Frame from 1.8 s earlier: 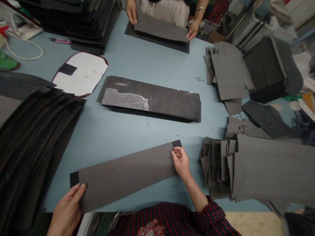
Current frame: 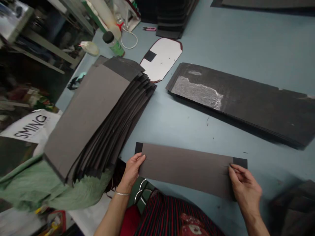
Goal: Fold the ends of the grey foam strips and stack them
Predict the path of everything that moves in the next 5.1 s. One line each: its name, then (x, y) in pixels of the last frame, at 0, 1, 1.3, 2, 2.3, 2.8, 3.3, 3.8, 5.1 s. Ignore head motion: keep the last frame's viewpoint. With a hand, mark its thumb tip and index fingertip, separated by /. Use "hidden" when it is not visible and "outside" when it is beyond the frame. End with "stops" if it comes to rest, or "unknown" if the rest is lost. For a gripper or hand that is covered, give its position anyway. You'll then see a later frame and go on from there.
grey foam strip: (185, 169) (183, 171) (185, 170) (185, 169) (184, 167) (182, 169) (185, 171) (196, 184) (194, 180)
left hand: (146, 156)/(146, 154) (143, 155)/(143, 155) (145, 155)/(145, 155) (145, 154)/(145, 155) (147, 154)/(145, 156) (190, 170)/(192, 159) (208, 178)/(210, 162) (234, 194)/(243, 182) (237, 188)/(240, 176)
right hand: (230, 168)/(233, 164) (228, 167)/(233, 164) (228, 167)/(233, 164) (226, 167)/(232, 164) (227, 166)/(232, 164) (233, 169)/(232, 166) (240, 173)/(238, 169) (257, 208)/(249, 195) (243, 207)/(244, 201)

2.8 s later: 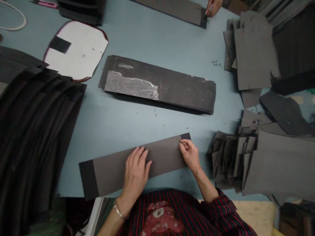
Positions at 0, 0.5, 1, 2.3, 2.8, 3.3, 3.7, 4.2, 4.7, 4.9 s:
grey foam strip: (140, 165) (144, 164) (155, 171) (152, 169) (145, 166) (138, 163) (136, 160) (139, 154) (142, 157) (142, 156)
black backing strip: (139, 166) (139, 166) (139, 166) (139, 166) (139, 166) (139, 166) (137, 164) (139, 158) (139, 164) (138, 162)
left hand: (148, 162)/(147, 151) (166, 160)/(164, 146) (184, 162)/(188, 150) (185, 156)/(185, 147) unknown
right hand: (180, 144)/(180, 142) (185, 144)/(184, 142) (199, 162)/(193, 156) (192, 167)/(191, 163) unknown

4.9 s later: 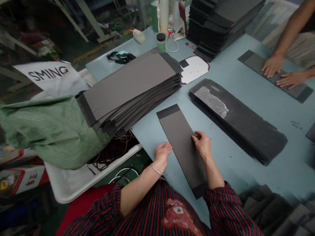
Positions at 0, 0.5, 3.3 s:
grey foam strip: (183, 147) (183, 148) (195, 157)
black backing strip: (183, 147) (185, 151) (190, 153)
left hand: (168, 143)/(169, 143) (164, 133)/(164, 135) (186, 130)/(189, 121)
right hand: (192, 135)/(195, 132) (191, 129)/(193, 128) (207, 180)/(218, 175)

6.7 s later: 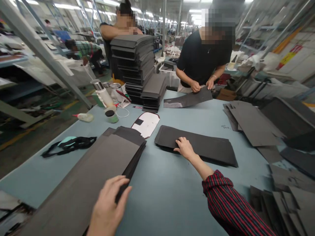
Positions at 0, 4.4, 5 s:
grey foam strip: hidden (239, 231) (198, 234)
black backing strip: (196, 145) (190, 221) (190, 221)
left hand: (126, 190)/(125, 182) (182, 201)/(181, 189) (164, 217)/(157, 206)
right hand: (175, 148)/(176, 142) outside (239, 227)/(239, 220)

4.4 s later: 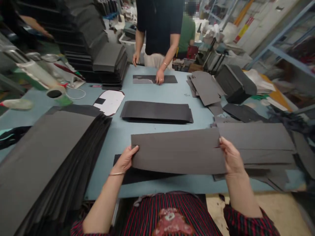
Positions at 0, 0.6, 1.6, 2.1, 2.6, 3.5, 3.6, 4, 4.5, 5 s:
grey foam strip: (178, 152) (156, 169) (154, 163) (154, 163) (154, 162) (158, 161) stops
left hand: (140, 147)/(142, 143) (132, 166)/(127, 162) stops
right hand: (222, 139)/(218, 143) (187, 156)/(188, 153) (186, 153)/(186, 152) (186, 153)/(185, 151) (186, 153)/(185, 151) (184, 153)/(186, 151) stops

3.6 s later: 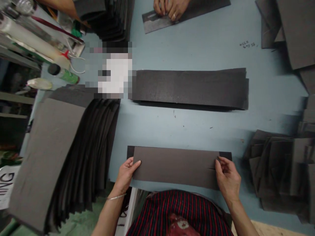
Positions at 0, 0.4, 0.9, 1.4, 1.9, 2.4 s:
grey foam strip: (176, 167) (177, 167) (178, 166) (178, 166) (171, 162) (173, 168)
left hand: (140, 162)/(140, 158) (140, 161)/(140, 158) (138, 159)/(136, 159) (136, 158)/(136, 160) (152, 156)/(149, 152) (210, 181)/(215, 168)
right hand: (217, 162)/(220, 158) (216, 162)/(221, 157) (216, 162)/(221, 157) (215, 161)/(221, 157) (215, 156)/(214, 152) (232, 176)/(227, 167)

